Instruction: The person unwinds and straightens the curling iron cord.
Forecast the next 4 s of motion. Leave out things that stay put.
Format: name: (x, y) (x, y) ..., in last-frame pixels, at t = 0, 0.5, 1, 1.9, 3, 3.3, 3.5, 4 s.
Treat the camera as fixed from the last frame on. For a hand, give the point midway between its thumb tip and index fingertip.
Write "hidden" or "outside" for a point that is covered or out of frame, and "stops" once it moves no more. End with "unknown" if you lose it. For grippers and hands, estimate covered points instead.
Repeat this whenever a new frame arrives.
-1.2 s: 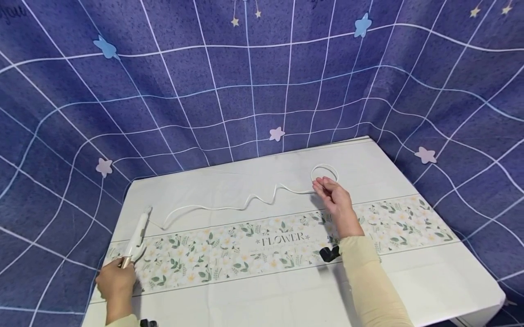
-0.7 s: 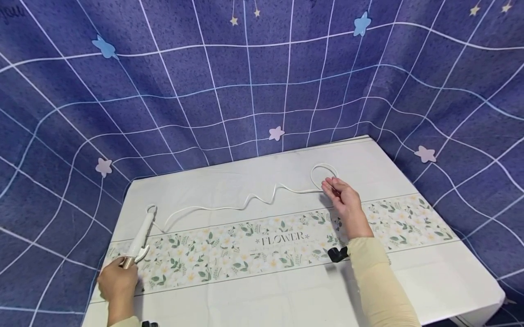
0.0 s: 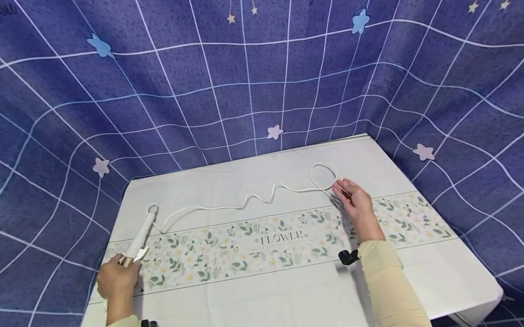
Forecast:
right hand: (339, 180) (340, 182) (330, 197) (355, 201) (406, 214) (405, 214) (404, 213) (403, 210)

